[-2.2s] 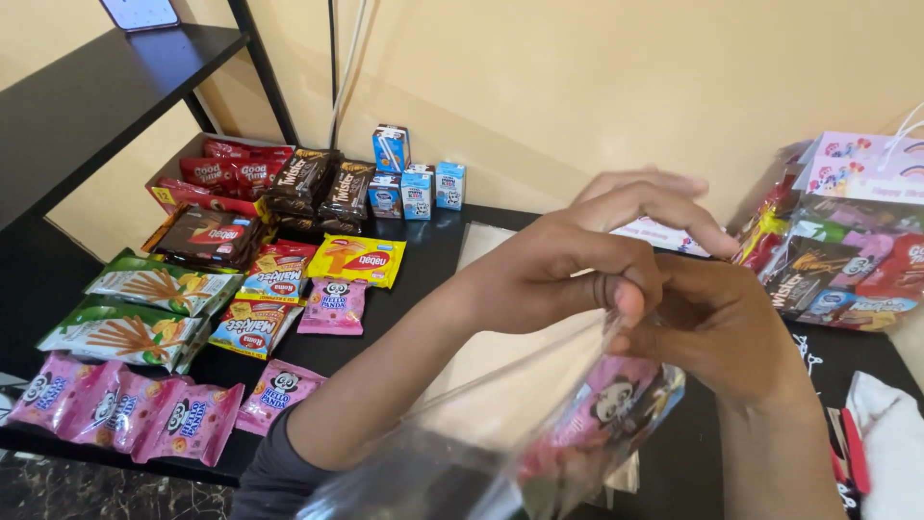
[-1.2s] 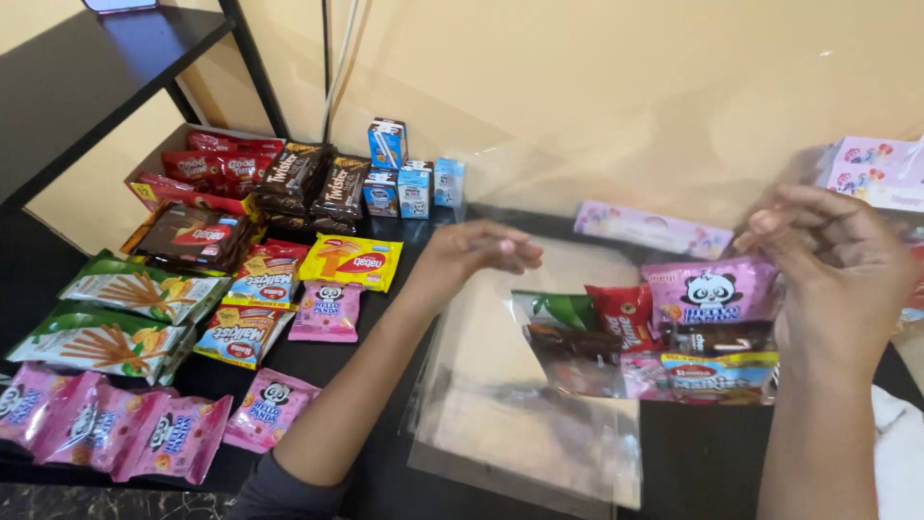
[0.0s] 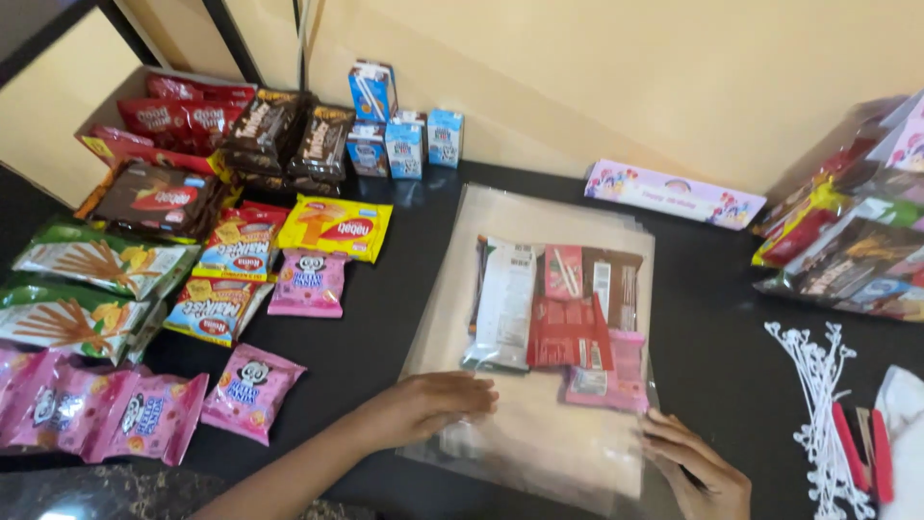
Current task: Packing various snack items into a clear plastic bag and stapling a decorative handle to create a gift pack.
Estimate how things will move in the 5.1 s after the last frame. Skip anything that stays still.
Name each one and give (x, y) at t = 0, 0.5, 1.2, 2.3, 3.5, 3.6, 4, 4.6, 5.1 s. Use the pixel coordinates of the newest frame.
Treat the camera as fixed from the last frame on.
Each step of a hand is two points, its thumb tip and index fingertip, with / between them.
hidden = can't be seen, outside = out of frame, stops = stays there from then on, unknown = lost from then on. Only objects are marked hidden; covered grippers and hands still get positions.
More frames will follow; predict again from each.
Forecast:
left hand: (468, 416)/(493, 404) (461, 458)/(492, 431) (462, 465)/(480, 448) (453, 436)/(449, 439) (443, 434)/(454, 439) (452, 441)/(459, 452) (519, 506)/(519, 439) outside/(526, 448) outside/(518, 445)
right hand: (648, 455)/(638, 443) (629, 499)/(611, 456) (637, 509)/(610, 466) (663, 478)/(648, 481) (645, 473)/(647, 466) (646, 470)/(648, 465) (645, 474)/(647, 467) (609, 494)/(636, 468) outside/(510, 453)

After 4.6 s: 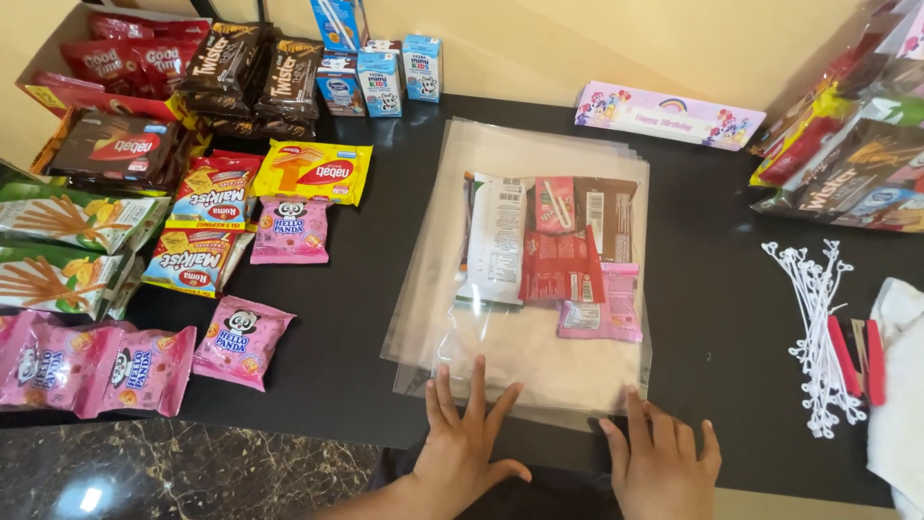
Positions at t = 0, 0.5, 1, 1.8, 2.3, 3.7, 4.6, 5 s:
left hand: (531, 481)/(522, 384) (516, 461)/(514, 382) (508, 476)/(508, 382) (498, 456)/(463, 380) (458, 412)/(463, 381) (440, 347)/(433, 333) (432, 343)/(445, 349) (436, 346)/(446, 349)
right hand: (605, 421)/(632, 396) (487, 459)/(505, 389) (552, 470)/(577, 396) (616, 444)/(623, 396) (649, 428)/(633, 392) (648, 371)/(670, 358) (653, 369)/(652, 364) (651, 371)/(642, 361)

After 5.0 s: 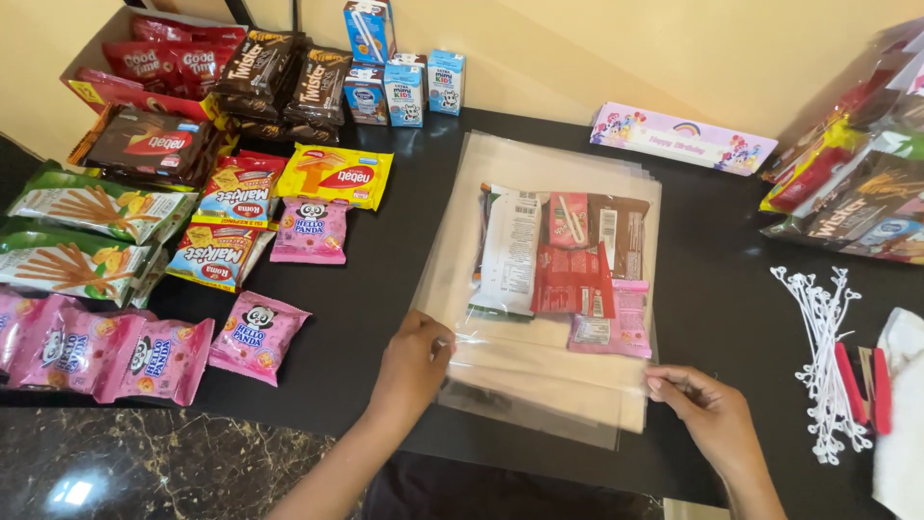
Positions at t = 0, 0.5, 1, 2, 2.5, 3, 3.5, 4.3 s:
clear plastic bag filled with snacks: (559, 280) (557, 280) (558, 279) (557, 280) (559, 281) (562, 276) (558, 262) (608, 147)
left hand: (444, 348)/(454, 352) (473, 371)/(505, 350) (523, 379)/(545, 350) (528, 377)/(545, 352) (534, 380)/(547, 350) (518, 354)/(528, 355) (488, 345)/(509, 343) (515, 96)/(501, 81)
right hand: (655, 383)/(646, 373) (652, 383)/(644, 371) (654, 379)/(643, 366) (662, 384)/(650, 364) (579, 376)/(567, 348) (611, 373)/(574, 345) (640, 368)/(618, 341) (737, 146)/(746, 133)

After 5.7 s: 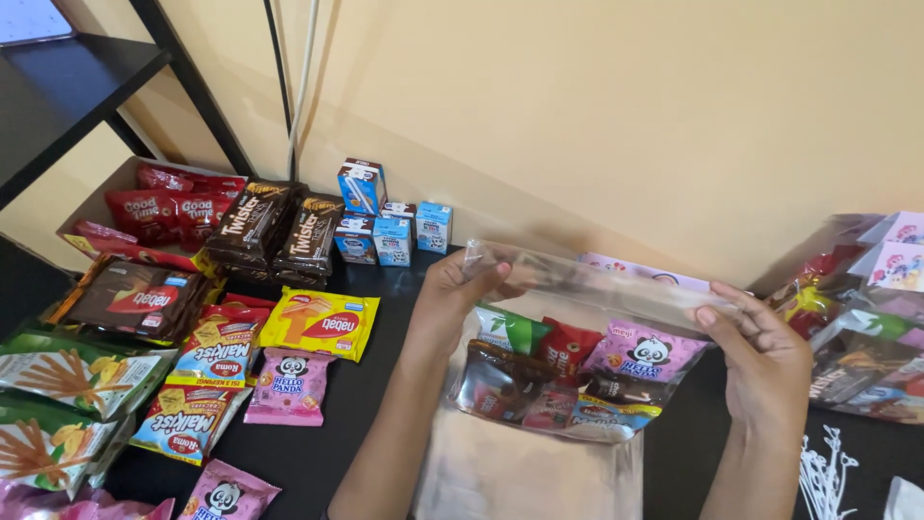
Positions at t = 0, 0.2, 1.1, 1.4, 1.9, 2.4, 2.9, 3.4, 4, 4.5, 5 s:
clear plastic bag filled with snacks: (575, 351) (575, 352) (580, 350) (581, 348) (581, 348) (580, 359) (576, 362) (580, 367) (575, 297) (544, 395) (546, 395)
pink Happy Birthday header card: (645, 274) (645, 274) (645, 274) (659, 282) (668, 263) (755, 232) (751, 362) (721, 461) stops
left hand: (508, 266)/(514, 254) (501, 263)/(516, 255) (497, 266)/(516, 262) (498, 264)/(521, 263) (499, 266)/(520, 264) (499, 270)/(520, 266) (496, 272)/(519, 268) (498, 276)/(518, 274) (487, 259)/(502, 250) (447, 462)/(467, 466) (433, 511)/(461, 482)
right hand: (705, 314)/(718, 286) (707, 314)/(722, 284) (776, 301)/(745, 287) (666, 287)/(660, 268) (690, 269)/(689, 255) (800, 240)/(808, 220) (786, 383)/(790, 360) (713, 344)/(721, 302) (684, 309)/(689, 305) (639, 507)/(624, 497) outside/(610, 508)

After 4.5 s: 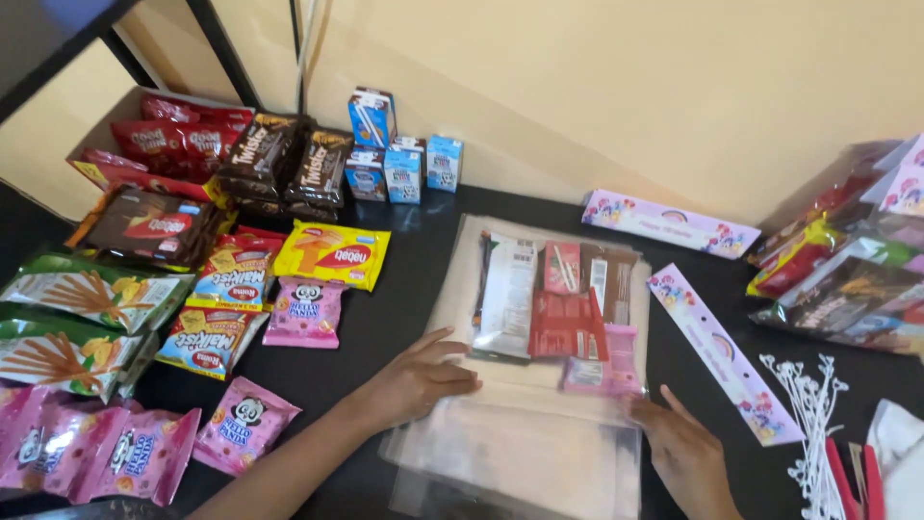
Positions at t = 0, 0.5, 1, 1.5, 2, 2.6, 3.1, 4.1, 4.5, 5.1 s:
left hand: (460, 378)/(479, 381) (446, 423)/(472, 399) (564, 459)/(554, 388) (560, 459)/(552, 395) (558, 455)/(555, 391) (558, 440)/(546, 385) (532, 433)/(509, 379) (487, 398)/(453, 367) (563, 460)/(548, 404) (492, 428)/(485, 394)
right hand: (642, 419)/(628, 410) (632, 441)/(613, 424) (567, 442)/(580, 393) (559, 443)/(579, 396) (555, 442)/(562, 397) (569, 430)/(578, 394) (577, 426)/(603, 398) (594, 423)/(618, 401) (574, 419)/(619, 400) (636, 453)/(621, 404)

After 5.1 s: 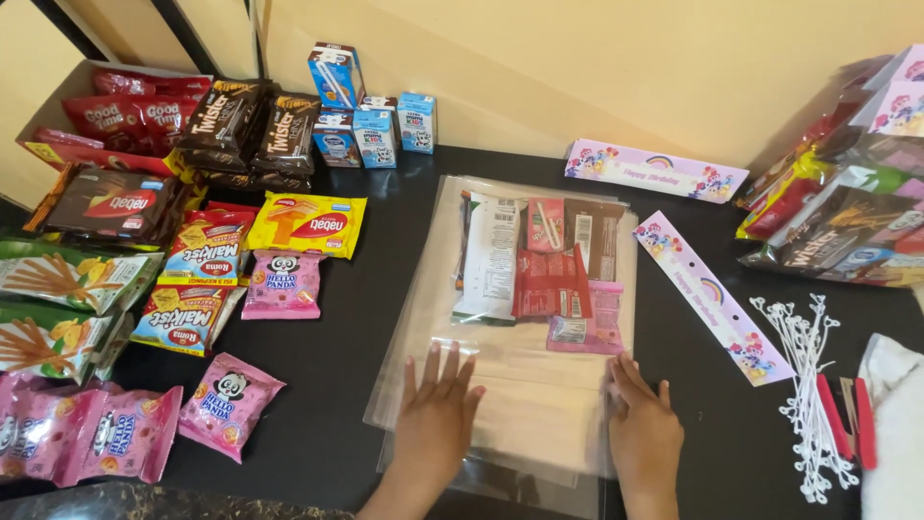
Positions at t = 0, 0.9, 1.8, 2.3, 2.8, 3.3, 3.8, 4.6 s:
clear plastic bag filled with snacks: (539, 283) (541, 283) (545, 287) (544, 289) (540, 285) (538, 286) (544, 284) (558, 295)
pink Happy Birthday header card: (712, 298) (712, 298) (712, 298) (712, 298) (712, 298) (712, 298) (713, 296) (512, 430)
red stapler: (847, 419) (848, 415) (846, 416) (603, 378) (529, 360) (532, 363) (540, 366) (540, 366)
left hand: (483, 392)/(475, 360) (531, 420)/(512, 357) (531, 419)/(513, 358) (529, 415)/(513, 358) (521, 413)/(505, 362) (488, 395)/(472, 358) (500, 394)/(501, 374) (522, 396)/(500, 362)
right hand: (631, 407)/(614, 361) (853, 412)/(893, 422) (834, 408)/(865, 389) (619, 379)/(609, 349) (537, 364)/(532, 336) (555, 369)/(545, 337) (769, 354)/(783, 345) (828, 368)/(828, 362)

